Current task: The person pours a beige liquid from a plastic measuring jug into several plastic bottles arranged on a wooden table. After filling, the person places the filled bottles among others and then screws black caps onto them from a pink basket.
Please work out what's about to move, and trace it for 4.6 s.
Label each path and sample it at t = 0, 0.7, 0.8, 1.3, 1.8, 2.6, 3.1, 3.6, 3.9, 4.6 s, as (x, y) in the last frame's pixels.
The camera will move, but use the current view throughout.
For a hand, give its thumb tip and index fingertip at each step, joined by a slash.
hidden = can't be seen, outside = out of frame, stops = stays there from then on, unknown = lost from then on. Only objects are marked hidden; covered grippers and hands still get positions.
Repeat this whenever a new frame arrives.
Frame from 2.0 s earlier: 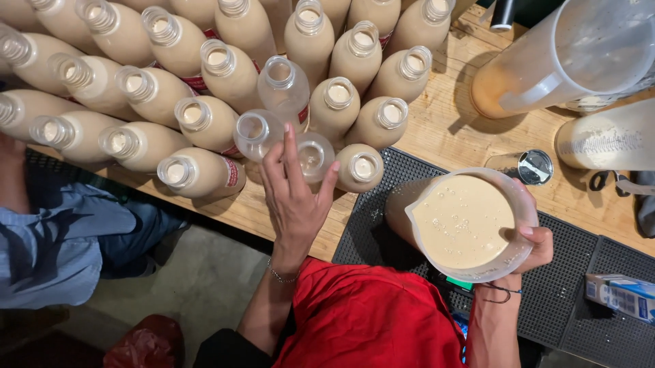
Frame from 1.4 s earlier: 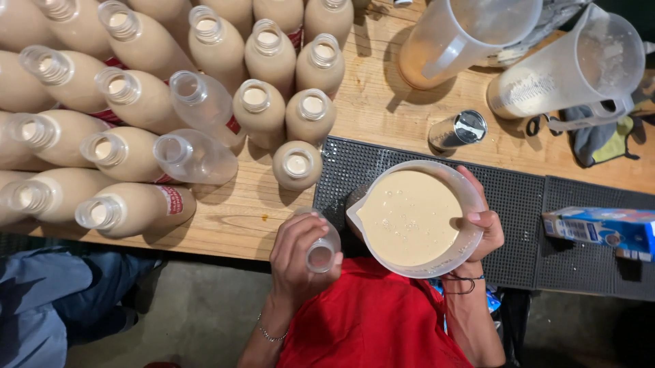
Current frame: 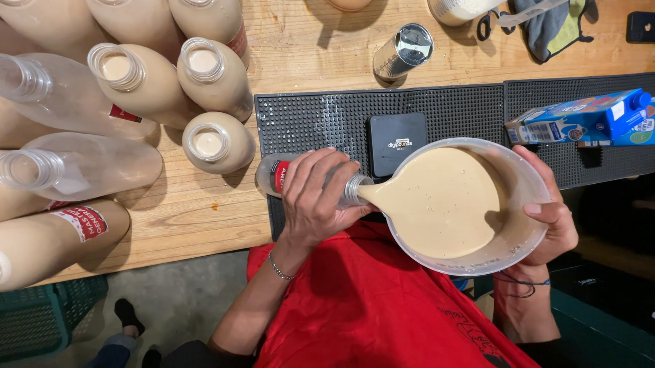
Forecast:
right hand: (539, 205)/(520, 145) (541, 203)/(523, 143) (540, 205)/(522, 143) (542, 205)/(523, 143) (542, 204)/(526, 141) (544, 202)/(529, 141) (545, 203)/(529, 140) (548, 203)/(532, 140) (547, 202)/(532, 138) (547, 199)/(529, 134)

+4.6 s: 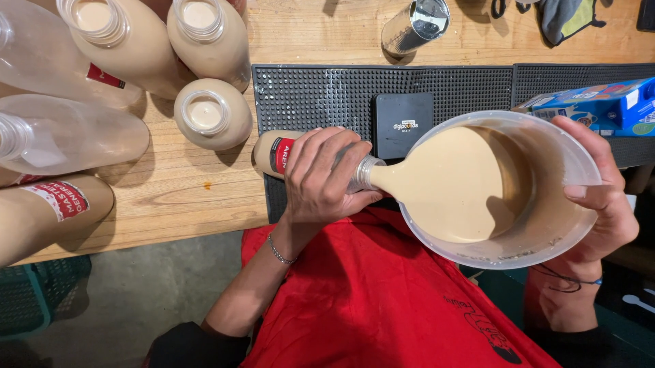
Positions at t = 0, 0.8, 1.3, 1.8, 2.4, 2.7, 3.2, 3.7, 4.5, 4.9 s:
right hand: (577, 188)/(557, 118) (584, 186)/(563, 112) (585, 186)/(558, 112) (585, 186)/(565, 112) (588, 181)/(577, 103) (587, 179)/(584, 96) (592, 175)/(590, 92) (590, 173)/(597, 86) (589, 174)/(596, 84) (589, 171)/(598, 80)

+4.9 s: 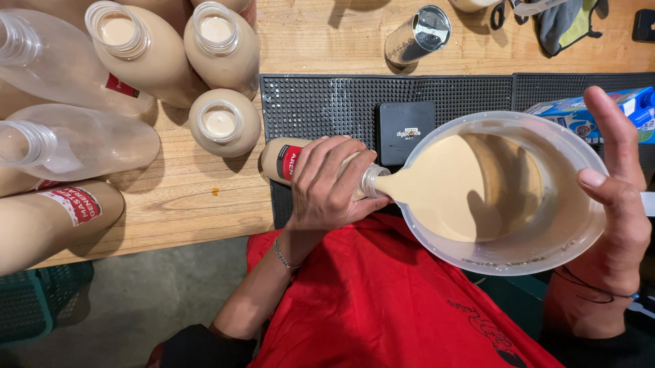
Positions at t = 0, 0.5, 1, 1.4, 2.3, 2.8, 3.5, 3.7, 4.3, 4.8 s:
translucent measuring jug of beige liquid: (499, 192) (496, 193) (492, 192) (489, 191) (448, 200) (450, 189) (423, 171) (396, 163) (363, 165) (363, 167)
clear plastic bottle with red label: (320, 170) (319, 171) (315, 172) (313, 172) (299, 189) (293, 188) (299, 191) (263, 207) (177, 169) (170, 158)
left hand: (396, 196)/(370, 157) (390, 198)/(367, 157) (389, 200)/(364, 157) (385, 200)/(361, 157) (345, 217)/(321, 169) (347, 214)/(317, 168) (323, 196)/(280, 169) (295, 206)/(238, 188) (226, 175)/(137, 151) (221, 166)/(124, 177)
right hand: (588, 178)/(595, 93) (584, 179)/(592, 90) (577, 178)/(590, 86) (573, 179)/(584, 85) (452, 221)/(518, 187) (551, 174)/(538, 193) (503, 164)/(508, 89) (470, 157)/(471, 85) (424, 158)/(424, 87) (419, 157)/(420, 85)

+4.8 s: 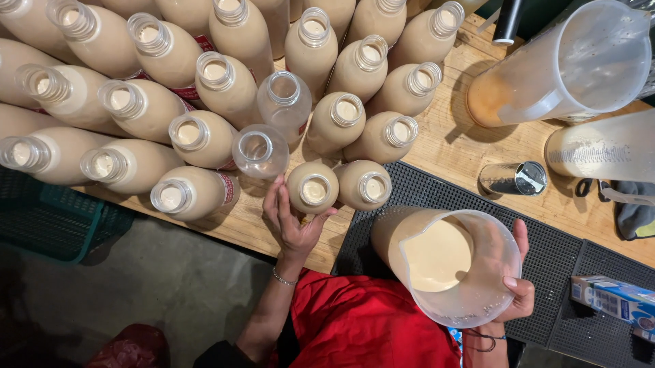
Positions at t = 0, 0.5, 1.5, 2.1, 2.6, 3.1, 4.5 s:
translucent measuring jug of beige liquid: (448, 262) (449, 261) (449, 259) (450, 262) (467, 263) (552, 328) outside
clear plastic bottle with red label: (311, 188) (312, 180) (321, 168) stops
clear plastic bottle with red label: (285, 106) (285, 106) (285, 106) (288, 104) (309, 309) (409, 261) (421, 262)
left hand: (337, 208)/(281, 188) (319, 195)/(283, 181) (290, 174)/(236, 161) (299, 103)/(271, 79) outside/(264, 315) (472, 299)/(465, 276) (499, 322)/(479, 278)
right hand: (508, 277)/(521, 221) (510, 278)/(521, 221) (511, 278)/(520, 220) (510, 280)/(516, 220) (545, 286)/(540, 229) outside/(634, 325) outside

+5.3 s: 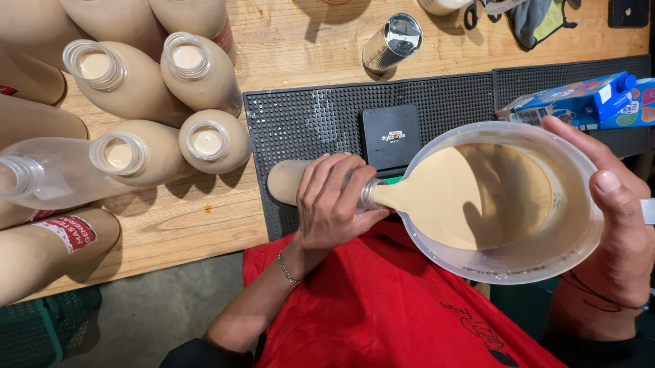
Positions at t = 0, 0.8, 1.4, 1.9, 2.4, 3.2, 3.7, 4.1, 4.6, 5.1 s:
right hand: (597, 176)/(554, 124) (607, 172)/(560, 110) (621, 168)/(563, 107) (616, 174)/(566, 103) (614, 172)/(562, 101) (603, 173)/(563, 92) (606, 175)/(563, 89) (599, 175)/(562, 88) stops

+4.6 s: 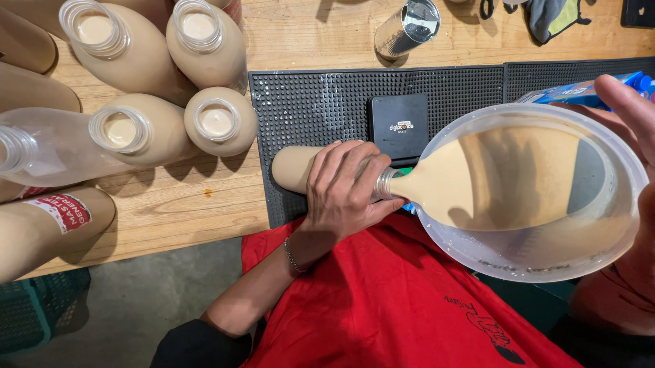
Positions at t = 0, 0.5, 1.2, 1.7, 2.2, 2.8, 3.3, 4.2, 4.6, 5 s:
translucent measuring jug of beige liquid: (527, 190) (527, 191) (526, 188) (523, 188) (519, 185) (519, 183) (520, 183) (443, 126) (385, 99) (382, 109)
clear plastic bottle with red label: (331, 175) (331, 175) (332, 176) (332, 177) (328, 176) (327, 176) (327, 176) (301, 184) (297, 180) (288, 186)
left hand: (411, 191)/(386, 164) (410, 197)/(385, 165) (408, 198)/(385, 164) (407, 199)/(384, 164) (403, 197)/(379, 163) (403, 197)/(377, 163) (404, 197)/(378, 164) (351, 211)/(316, 177) (335, 234)/(296, 174) (64, 134)/outside
right hand: (651, 180)/(606, 86) (650, 176)/(602, 87) (649, 171)/(595, 85) (649, 163)/(592, 83) (640, 150)/(582, 84) (639, 153)/(582, 76) (635, 151)/(581, 76) (537, 121)/(521, 50) (458, 111)/(466, 39) (448, 110)/(452, 49)

